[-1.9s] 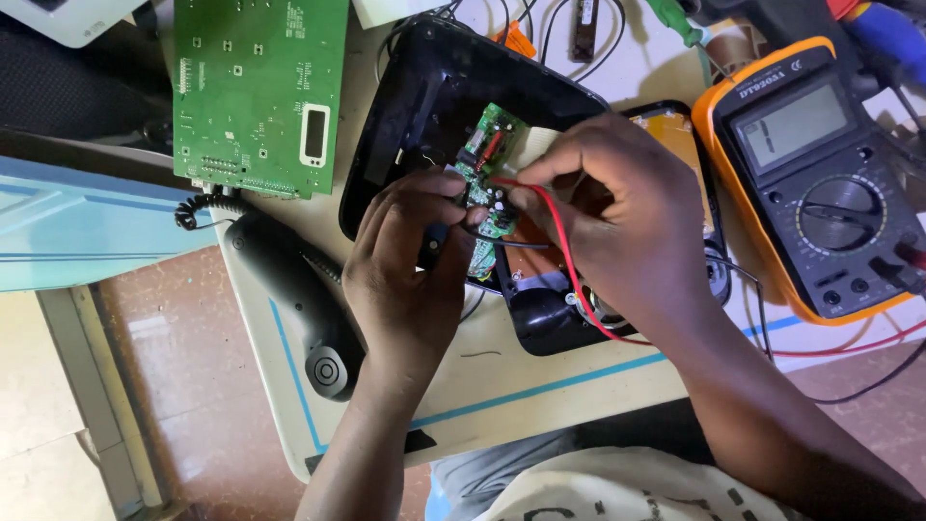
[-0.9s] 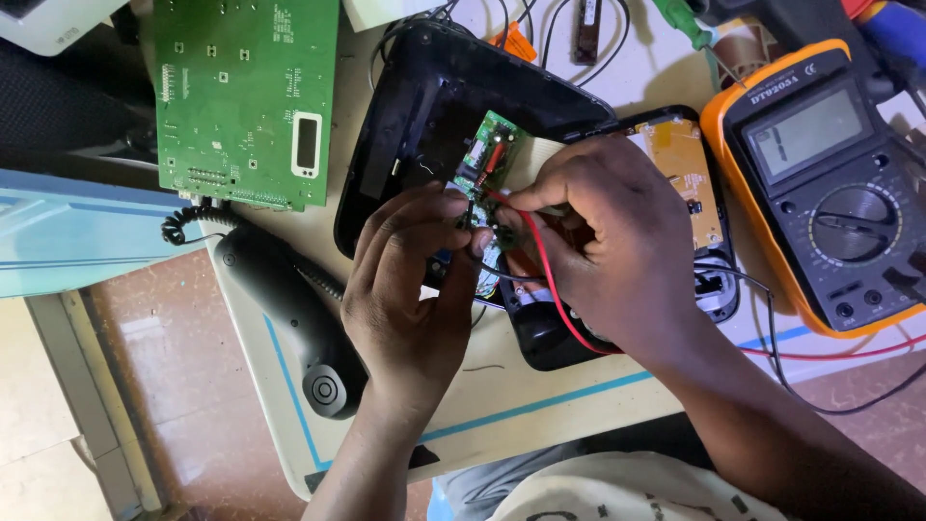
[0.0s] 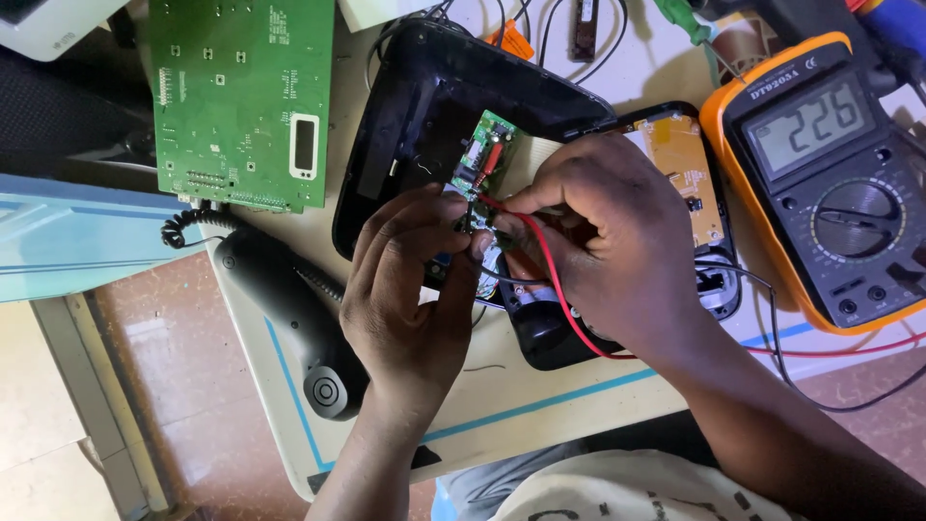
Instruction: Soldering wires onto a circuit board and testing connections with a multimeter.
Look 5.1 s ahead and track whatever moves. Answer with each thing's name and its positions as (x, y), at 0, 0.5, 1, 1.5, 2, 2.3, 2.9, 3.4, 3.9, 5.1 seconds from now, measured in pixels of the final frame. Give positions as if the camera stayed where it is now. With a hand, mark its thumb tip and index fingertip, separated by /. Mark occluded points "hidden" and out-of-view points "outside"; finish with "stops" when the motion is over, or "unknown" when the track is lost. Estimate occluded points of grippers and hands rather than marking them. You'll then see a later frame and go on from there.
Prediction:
right hand: (499, 213)/(516, 209) (495, 223)/(512, 209) (494, 220)/(510, 209) (494, 217)/(506, 208) (488, 224)/(505, 207) (493, 221)/(504, 209) (488, 227)/(505, 211) (492, 222)/(503, 210) stops

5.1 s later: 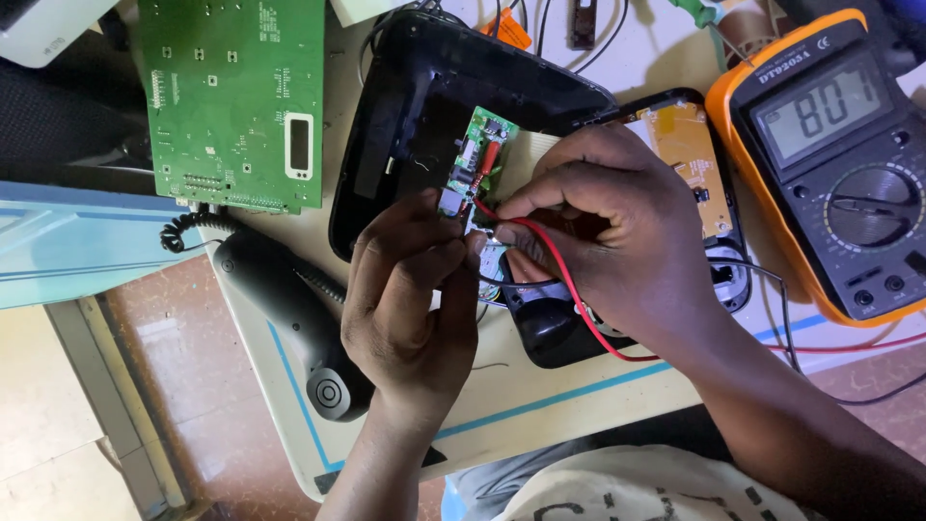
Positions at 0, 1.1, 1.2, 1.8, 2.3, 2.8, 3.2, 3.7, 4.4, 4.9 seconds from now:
red multimeter test lead: (567, 278) (571, 278) (572, 278) (573, 280) (574, 280) (573, 281) (572, 282) (572, 282) (605, 321) (565, 310)
black multimeter test lead: (515, 284) (516, 287) (517, 287) (521, 291) (523, 292) (522, 291) (520, 291) (521, 290) (518, 329) (489, 301)
left hand: (470, 235)/(459, 258) (470, 235)/(460, 263) (471, 236)/(459, 262) (470, 262)/(472, 259) (476, 256)/(474, 262) (478, 254)/(475, 260) (471, 251)/(470, 258) (477, 253)/(469, 258) (489, 279)/(487, 271) (458, 249)/(456, 248)
right hand: (491, 228)/(503, 212) (494, 226)/(503, 212) (493, 224)/(502, 210) (495, 223)/(503, 212) (496, 224)/(501, 211) (497, 222)/(503, 214) (494, 221)/(502, 217) (496, 218)/(503, 217) (507, 276)/(521, 256) (528, 309)/(477, 231)

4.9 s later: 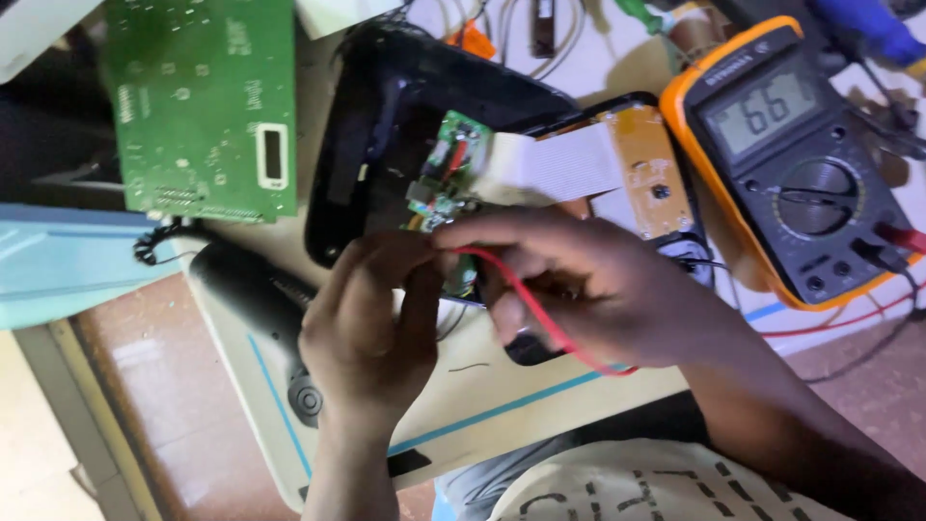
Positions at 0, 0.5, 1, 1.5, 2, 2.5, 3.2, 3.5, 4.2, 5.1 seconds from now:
red multimeter test lead: (535, 307) (497, 233) (497, 314) (488, 312) (489, 330) (479, 334) (493, 301) (490, 307) (486, 315) (493, 316)
black multimeter test lead: (463, 301) (506, 186) (501, 194) (503, 201) (500, 211) (480, 223) (487, 206) stops
left hand: (431, 252)/(427, 251) (370, 253)/(405, 221) (433, 254)/(447, 235) (410, 247)/(433, 238) (406, 249)/(433, 244) (407, 240)/(421, 255) (425, 229)/(425, 233) (426, 226)/(430, 229) (427, 229)/(436, 233) (425, 230)/(438, 236)
right hand: (500, 307)/(448, 234) (524, 190)/(512, 169) (512, 192)/(518, 174) (517, 204)/(519, 196) (505, 211)/(516, 214) (492, 222)/(500, 228) (512, 201)/(511, 210) (515, 206)/(500, 197) (498, 201)/(493, 202) (499, 201)/(487, 194)

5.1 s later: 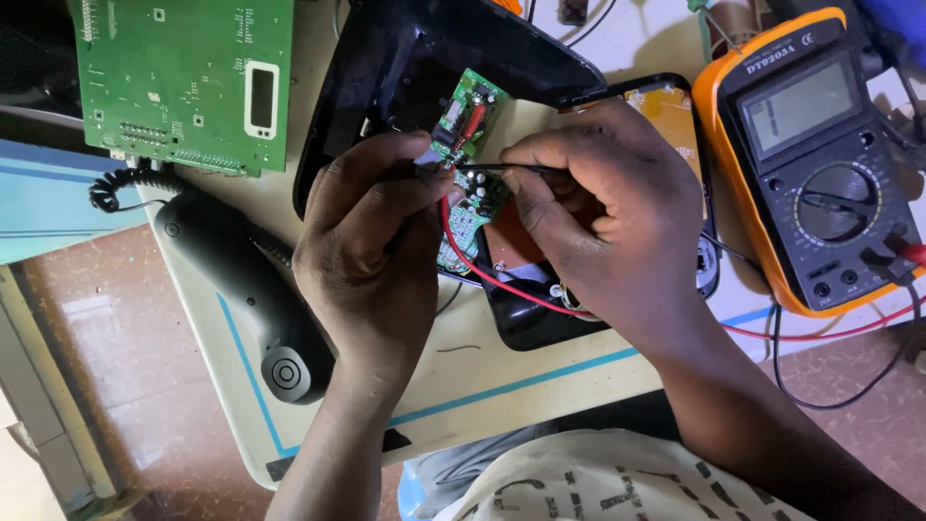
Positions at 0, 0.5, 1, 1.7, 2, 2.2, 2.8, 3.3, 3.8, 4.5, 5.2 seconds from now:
red multimeter test lead: (503, 285) (495, 284) (491, 289) (494, 290) (495, 288) (497, 290) (496, 289) (496, 288) (496, 287) (505, 324) (644, 226)
black multimeter test lead: (503, 166) (501, 170) (500, 172) (503, 153) (502, 151) (502, 148) (502, 146) (502, 146) (502, 147) (539, 217) (513, 204)
left hand: (437, 186)/(452, 193) (434, 190)/(450, 194) (436, 195)/(450, 201) (434, 194)/(450, 198) (438, 194)/(451, 200) (442, 193)/(451, 200) (442, 193)/(453, 198) (441, 192)/(454, 198) (442, 191)/(453, 195) (462, 241)/(483, 231) (443, 233)/(479, 221)
right hand: (520, 162)/(509, 152) (528, 168)/(512, 156) (526, 170)/(509, 156) (534, 155)/(528, 144) (531, 145)/(525, 142) (526, 146)/(530, 143) (524, 143)/(532, 139) (526, 145)/(537, 145) (525, 142)/(536, 144) (505, 229)/(485, 215) (577, 175)/(575, 166)

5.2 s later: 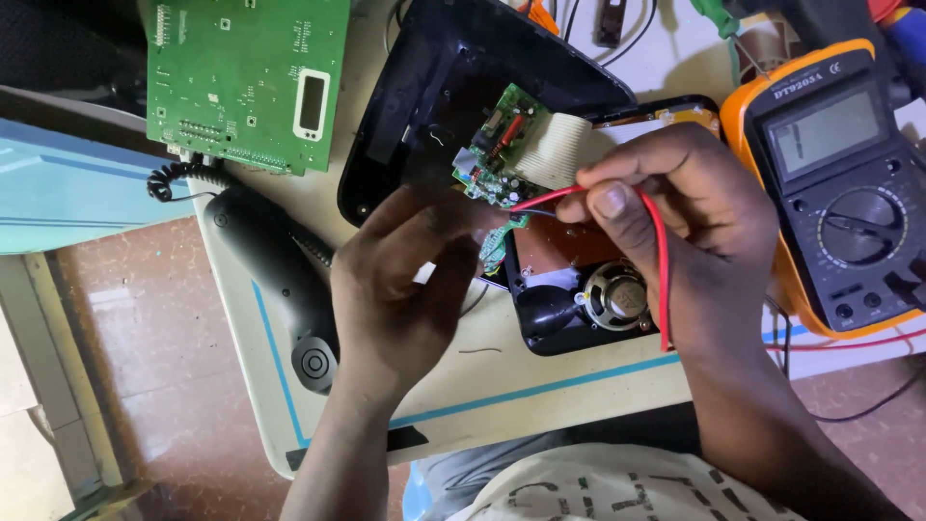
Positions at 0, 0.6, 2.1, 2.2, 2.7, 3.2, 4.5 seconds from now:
red multimeter test lead: (660, 239) (614, 270) (583, 269) (584, 269) (585, 268) (589, 268) (616, 268)
black multimeter test lead: (535, 213) (525, 252) (508, 251) (506, 248) (503, 239) (507, 233) (510, 249)
left hand: (467, 238)/(502, 227) (497, 246)/(492, 255) (454, 196)/(481, 197) (455, 191)/(480, 189) (442, 199)/(475, 185) (457, 189)/(477, 177) (462, 202)/(495, 191)
right hand: (598, 188)/(596, 180) (536, 222)/(533, 214) (525, 176)/(545, 174) (528, 175)/(543, 173) (517, 181)/(539, 171) (521, 179)/(538, 176) (533, 197)/(548, 185)

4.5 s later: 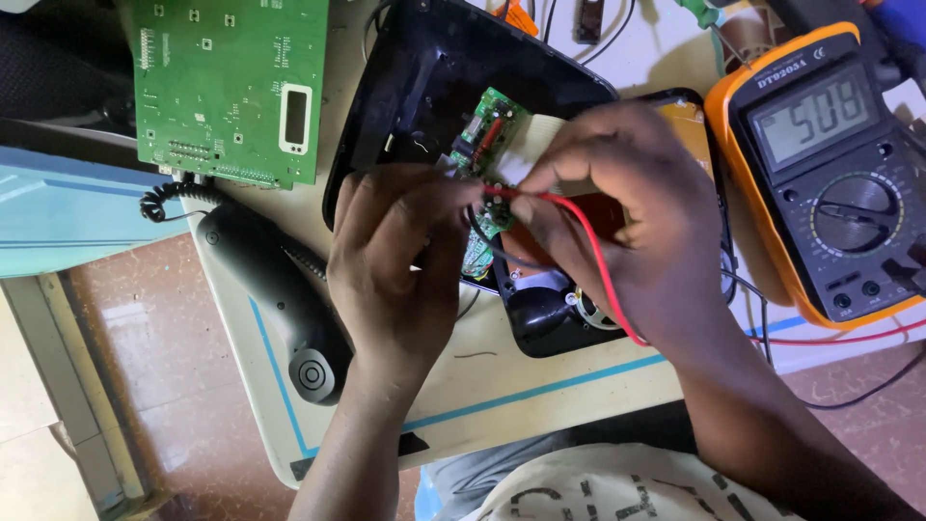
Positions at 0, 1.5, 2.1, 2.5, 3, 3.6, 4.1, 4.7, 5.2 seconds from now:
red multimeter test lead: (600, 263) (524, 290) (522, 281) (524, 282) (524, 283) (523, 283) (525, 290) (678, 460) (678, 460)
black multimeter test lead: (495, 249) (513, 167) (508, 169) (506, 171) (504, 174) (505, 169) (502, 172) (489, 350) (489, 350)
small green circuit board with ribbon cable: (479, 178) (479, 178) (479, 178) (479, 178) (479, 178) (479, 178) (479, 178) (479, 178) (471, 217)
left hand: (446, 204)/(476, 191) (441, 215)/(459, 205) (437, 200)/(458, 191) (444, 199)/(463, 190) (444, 198)/(467, 190) (442, 196)/(463, 193) (449, 201)/(471, 196) (417, 191)/(392, 146) (441, 226)/(449, 163)
right hand: (515, 195)/(529, 183) (523, 161)/(526, 154) (524, 160)/(520, 150) (518, 161)/(514, 153) (518, 167)/(511, 157) (518, 161)/(514, 153) (524, 167)/(516, 159) (594, 313)/(560, 288) (752, 31)/(766, 39)

